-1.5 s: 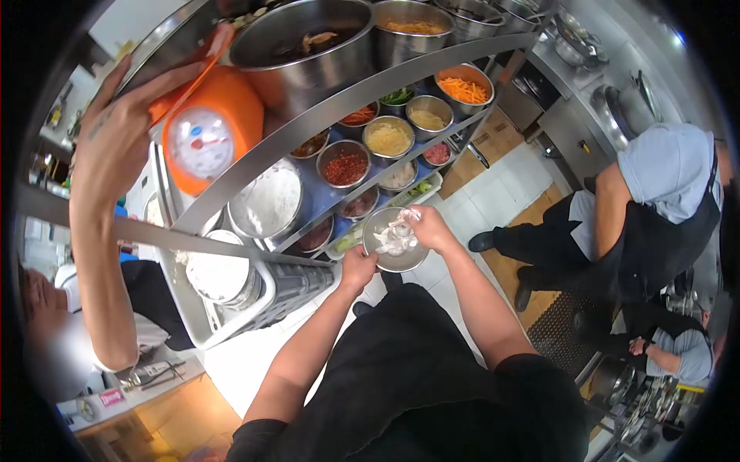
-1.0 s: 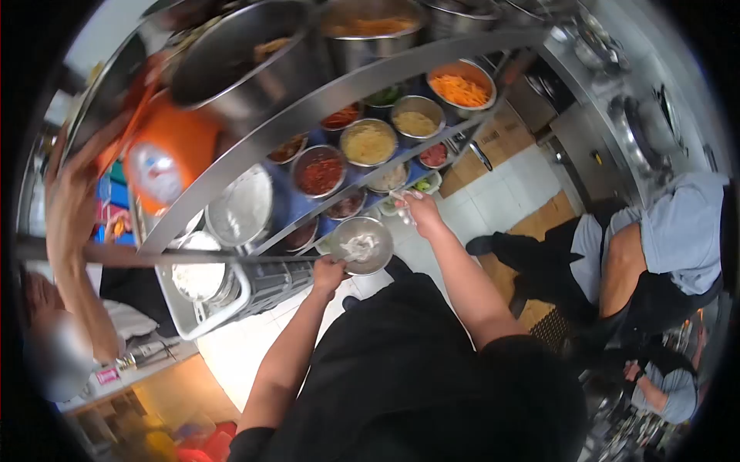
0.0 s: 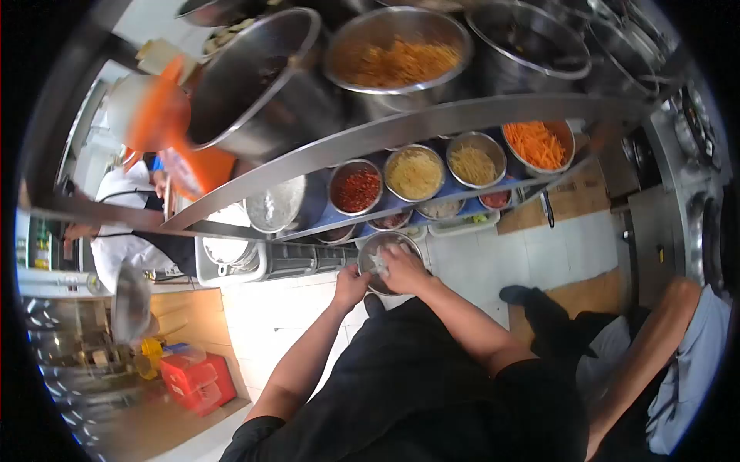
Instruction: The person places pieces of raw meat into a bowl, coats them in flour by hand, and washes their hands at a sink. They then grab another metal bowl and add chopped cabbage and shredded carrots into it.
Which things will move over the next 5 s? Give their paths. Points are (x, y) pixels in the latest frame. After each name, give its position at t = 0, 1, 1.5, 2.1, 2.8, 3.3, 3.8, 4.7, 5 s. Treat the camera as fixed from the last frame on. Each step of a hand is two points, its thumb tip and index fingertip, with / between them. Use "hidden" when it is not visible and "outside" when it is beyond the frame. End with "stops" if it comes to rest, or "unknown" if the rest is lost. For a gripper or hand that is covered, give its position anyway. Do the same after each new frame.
small steel mixing bowl: (387, 262) (292, 329) (282, 330) (284, 332) (289, 333) (291, 334) (288, 314) (254, 325) (230, 372)
flour-coated raw meat pieces: (380, 263) (282, 211) (280, 198) (283, 199) (276, 200) (282, 202) (289, 207) (256, 335) (229, 377)
left hand: (366, 271)/(366, 274) (285, 346)/(290, 343) (278, 346)/(282, 342) (280, 348)/(285, 344) (286, 350)/(290, 345) (289, 352)/(292, 346) (281, 333)/(286, 328) (256, 345)/(260, 340) (233, 384)/(236, 381)
right hand: (383, 265)/(381, 247) (280, 219)/(280, 211) (274, 194)/(267, 186) (278, 194)/(269, 190) (269, 195)/(259, 191) (273, 203)/(263, 188) (289, 211)/(273, 198) (261, 335)/(247, 334) (225, 371)/(224, 372)

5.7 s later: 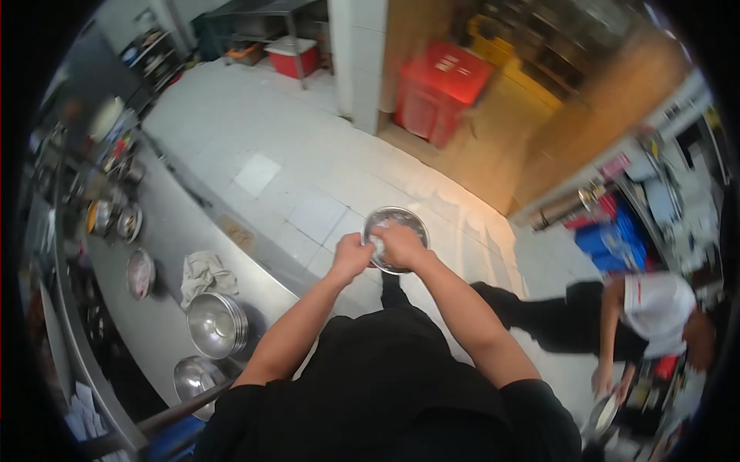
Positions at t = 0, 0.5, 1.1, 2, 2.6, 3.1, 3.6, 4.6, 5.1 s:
small steel mixing bowl: (395, 238) (344, 156) (246, 136) (275, 174) (280, 176) (282, 177) (282, 178) (262, 170) (232, 130)
flour-coated raw meat pieces: (380, 243) (339, 170) (244, 137) (274, 175) (278, 176) (281, 178) (281, 178) (262, 169) (232, 130)
handful of pale yellow food chunks: hidden hidden hidden (222, 226) (222, 228) (222, 230) (229, 239) (234, 180) (230, 132)
left hand: (370, 243)/(373, 244) (330, 170)/(331, 175) (240, 145)/(244, 147) (227, 222)/(222, 229) (224, 224)/(221, 231) (221, 223)/(221, 235) (227, 236)/(230, 243) (233, 179)/(233, 183) (229, 139)/(230, 142)
right hand: (388, 248)/(374, 229) (345, 171)/(331, 159) (258, 125)/(264, 127) (279, 166)/(281, 169) (282, 167)/(285, 169) (285, 169)/(287, 171) (286, 169)/(287, 171) (267, 160)/(270, 163) (238, 119)/(241, 125)

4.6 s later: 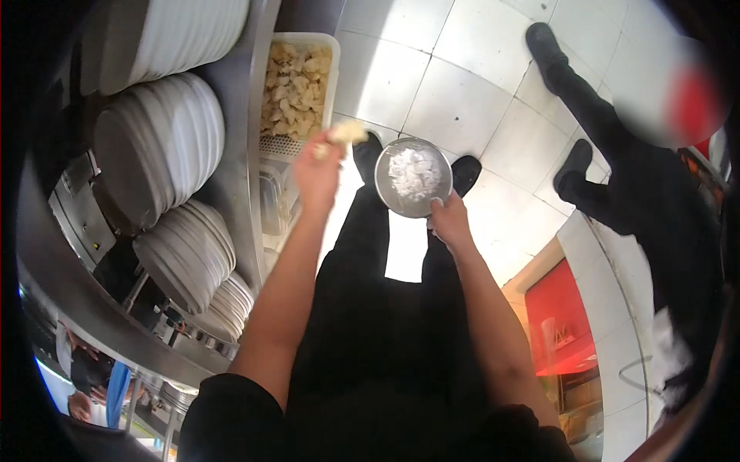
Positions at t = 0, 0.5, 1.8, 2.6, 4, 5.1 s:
small steel mixing bowl: (413, 177) (440, 238) hidden hidden hidden hidden
flour-coated raw meat pieces: (414, 173) (412, 310) hidden hidden hidden hidden
left hand: (338, 139)/(335, 132) (351, 326)/(352, 307) (423, 306)/(410, 317) unknown
right hand: (435, 199)/(435, 190) (460, 346)/(454, 312) (672, 323)/(675, 309) unknown

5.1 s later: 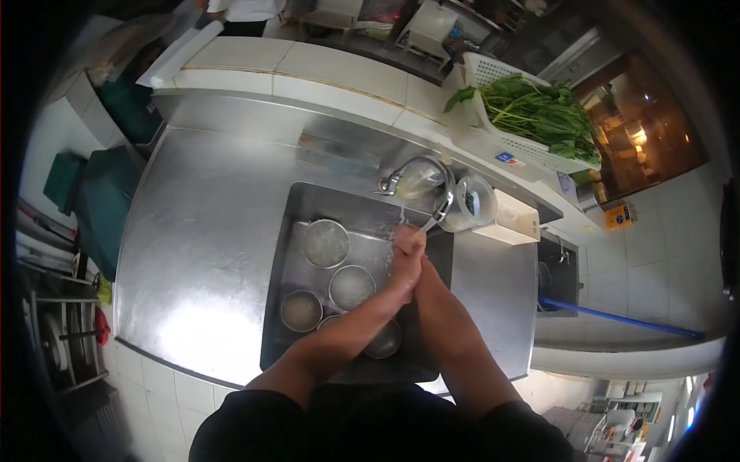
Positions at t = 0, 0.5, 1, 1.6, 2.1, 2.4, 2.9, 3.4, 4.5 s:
left hand: (419, 237)/(419, 235) (411, 219)/(403, 232) (391, 189)/(386, 181) (455, 344)/(444, 346) (550, 420)/(538, 417) (534, 416)/(539, 411) (525, 415)/(530, 411) (560, 440)/(562, 441) (563, 414)/(561, 412)
right hand: (407, 228)/(401, 223) (419, 233)/(405, 230) (415, 229)/(418, 237) (422, 388)/(430, 366) (535, 453)/(539, 438) outside outside outside outside

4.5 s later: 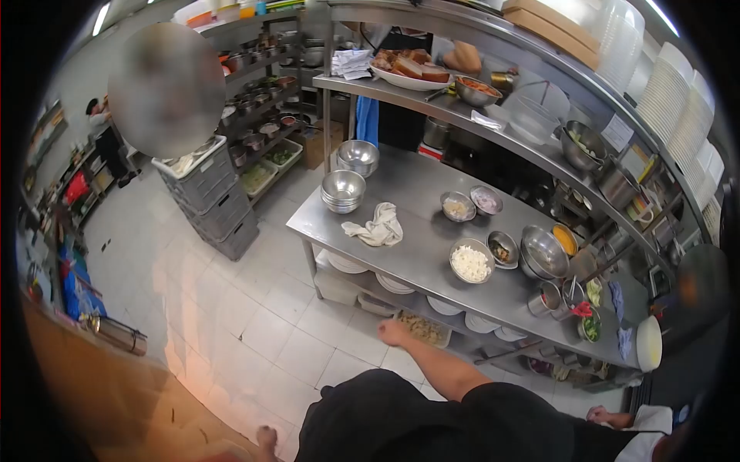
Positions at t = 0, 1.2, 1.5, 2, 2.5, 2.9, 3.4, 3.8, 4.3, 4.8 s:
shiny round metal bowl: (358, 156) (343, 141) (316, 123) (284, 148) (277, 135) (288, 150) (286, 184) (271, 173) stops
handful of chopped cabbage: hidden hidden hidden hidden hidden hidden (257, 188) (256, 179) (273, 175) (275, 176)
left hand: (273, 428)/(272, 425) (225, 303)/(226, 311) (208, 271)/(208, 277) (224, 213)/(225, 215) (255, 172)/(255, 175) (265, 172)/(258, 176) (263, 189)/(252, 188) (257, 173)/(255, 177) stops
right hand: (379, 330)/(378, 326) (374, 149)/(378, 149) (353, 124)/(356, 120) (310, 163)/(319, 163) (290, 147)/(291, 150) (294, 158)/(299, 161) (291, 185)/(295, 189) (274, 177)/(279, 178) (280, 176)/(282, 175) (282, 177)/(284, 176)

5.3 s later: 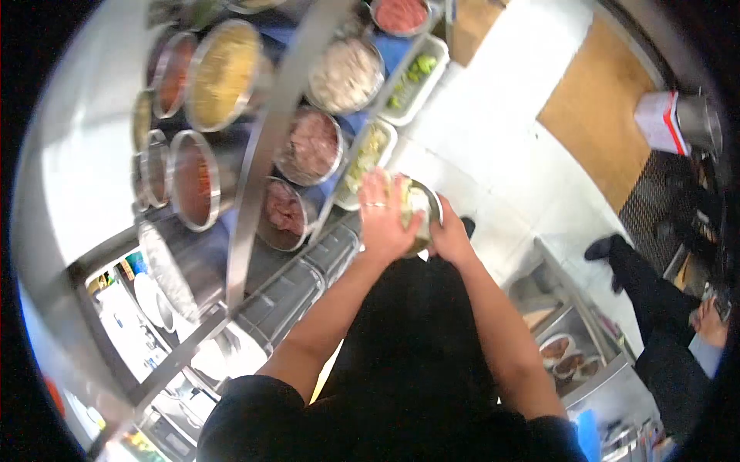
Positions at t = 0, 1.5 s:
shiny round metal bowl: (414, 214) (527, 159)
handful of chopped cabbage: (413, 206) (525, 159)
small handful of chopped cabbage: (405, 200) (532, 144)
right hand: (435, 223)/(434, 194) (578, 189)/(570, 145)

